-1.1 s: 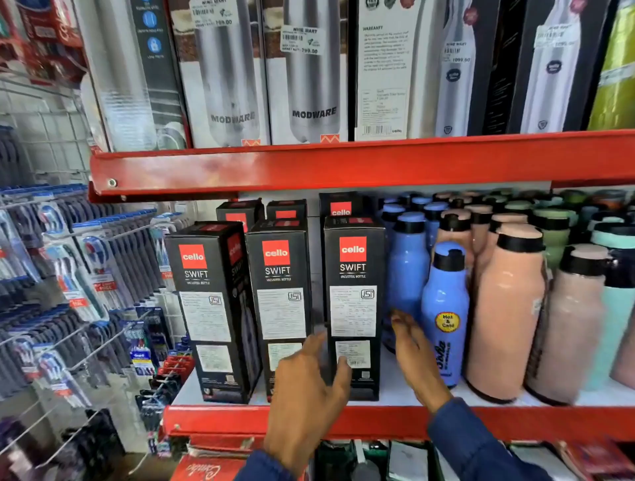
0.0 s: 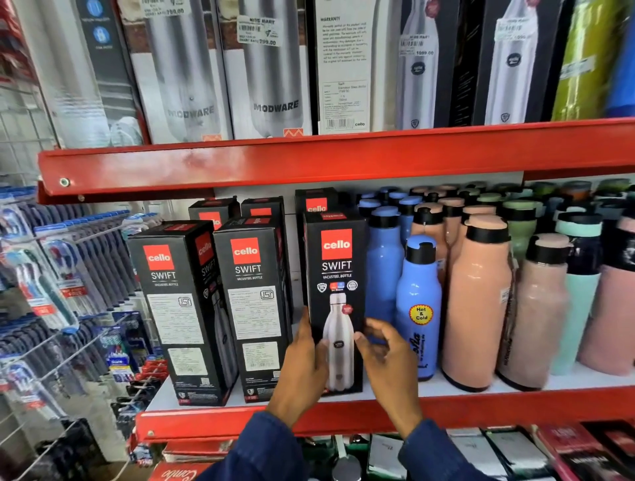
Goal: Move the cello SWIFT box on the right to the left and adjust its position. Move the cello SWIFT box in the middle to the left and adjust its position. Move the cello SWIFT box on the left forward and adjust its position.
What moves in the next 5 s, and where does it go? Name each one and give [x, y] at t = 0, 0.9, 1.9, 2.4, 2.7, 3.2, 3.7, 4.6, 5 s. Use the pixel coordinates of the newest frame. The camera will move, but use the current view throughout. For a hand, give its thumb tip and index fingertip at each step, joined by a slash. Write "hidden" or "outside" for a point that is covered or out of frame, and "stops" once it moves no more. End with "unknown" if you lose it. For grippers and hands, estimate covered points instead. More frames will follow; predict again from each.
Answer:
black cello SWIFT box: [184, 313] [184, 313] [184, 313] [184, 313] [184, 313] [181, 311] [176, 301] [196, 307] [180, 314]
left hand: [321, 340]/[311, 298] [260, 349]/[225, 316] [234, 347]/[211, 297] [242, 343]/[239, 309] [230, 370]/[229, 338] [209, 348]/[167, 324] [164, 348]/[155, 301] [186, 376]/[182, 353] [174, 394]/[163, 367]
right hand: [355, 338]/[360, 321] [285, 339]/[284, 313] [276, 347]/[288, 312] [279, 355]/[292, 327] [285, 357]/[289, 333] [202, 339]/[205, 310] [185, 336]/[197, 308] [209, 383]/[220, 351] [200, 400]/[207, 364]

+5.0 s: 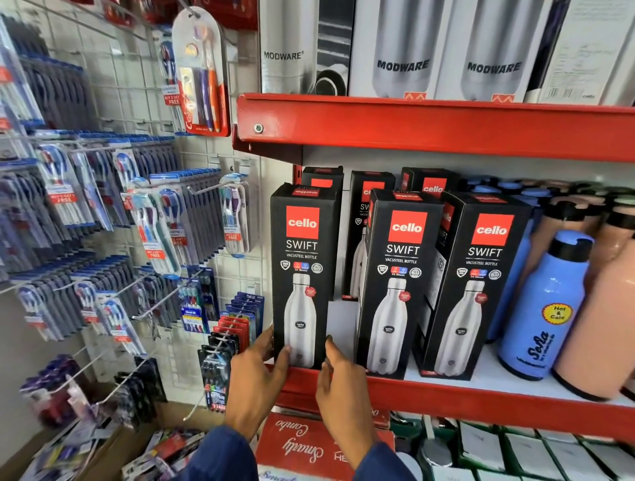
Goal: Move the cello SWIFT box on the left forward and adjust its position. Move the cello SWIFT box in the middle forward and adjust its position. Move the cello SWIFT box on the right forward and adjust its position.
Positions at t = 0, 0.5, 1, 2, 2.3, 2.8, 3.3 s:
black cello SWIFT box: [395, 284] [395, 284] [395, 284] [379, 284] stops
left hand: [290, 352]/[280, 325] [284, 355]/[268, 327] [354, 367]/[348, 344] [362, 374]/[342, 343] [358, 374]/[337, 343] [434, 378]/[424, 346] [446, 381]/[426, 338]
right hand: [323, 362]/[326, 329] [326, 369]/[326, 334] [412, 375]/[415, 358] [400, 376]/[400, 346] [404, 376]/[403, 350] [482, 376]/[490, 353] [481, 382]/[474, 346]

